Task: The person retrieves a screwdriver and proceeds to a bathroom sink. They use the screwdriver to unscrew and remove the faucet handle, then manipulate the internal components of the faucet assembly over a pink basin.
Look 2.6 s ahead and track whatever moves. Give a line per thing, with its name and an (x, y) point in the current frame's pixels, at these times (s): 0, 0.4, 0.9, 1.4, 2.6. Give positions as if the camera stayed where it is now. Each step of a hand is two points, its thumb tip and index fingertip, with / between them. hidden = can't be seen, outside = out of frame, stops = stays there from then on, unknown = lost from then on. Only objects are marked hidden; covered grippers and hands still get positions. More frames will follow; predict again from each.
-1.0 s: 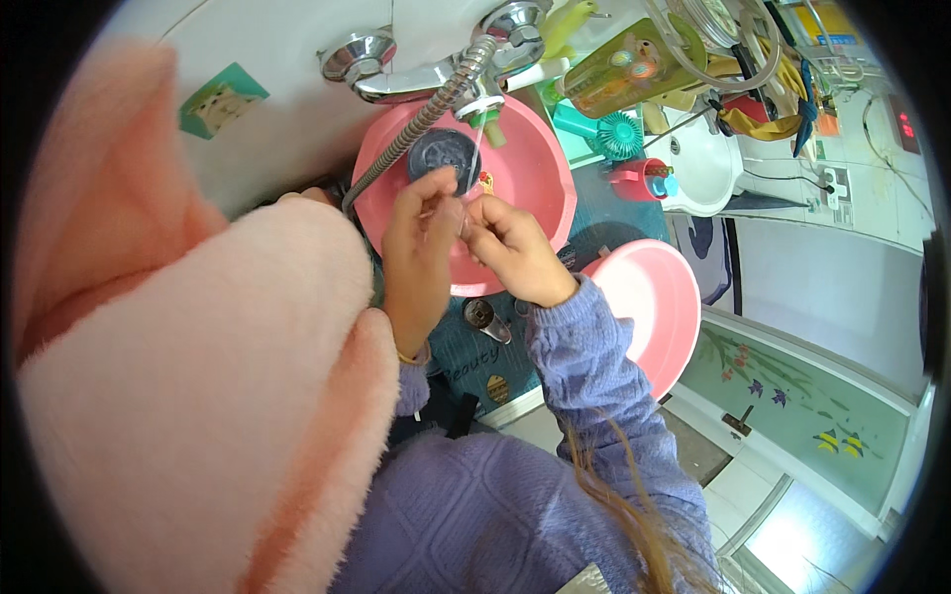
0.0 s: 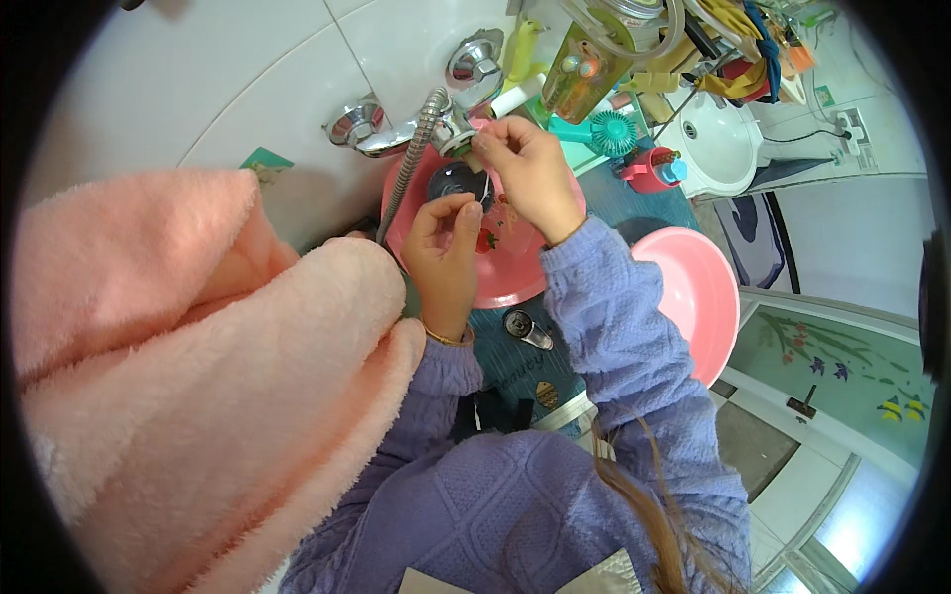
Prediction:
thin white plastic strip: (486, 184) (459, 190) (483, 168) (491, 178) (465, 174)
left hand: (473, 208)/(467, 198) (445, 186)/(445, 171) (485, 196)/(483, 183) (485, 217)/(489, 204) (458, 199)/(459, 188)
right hand: (479, 140)/(480, 145) (475, 203)/(480, 209) (509, 175)/(504, 185) (495, 176)/(495, 181) (470, 150)/(485, 139)

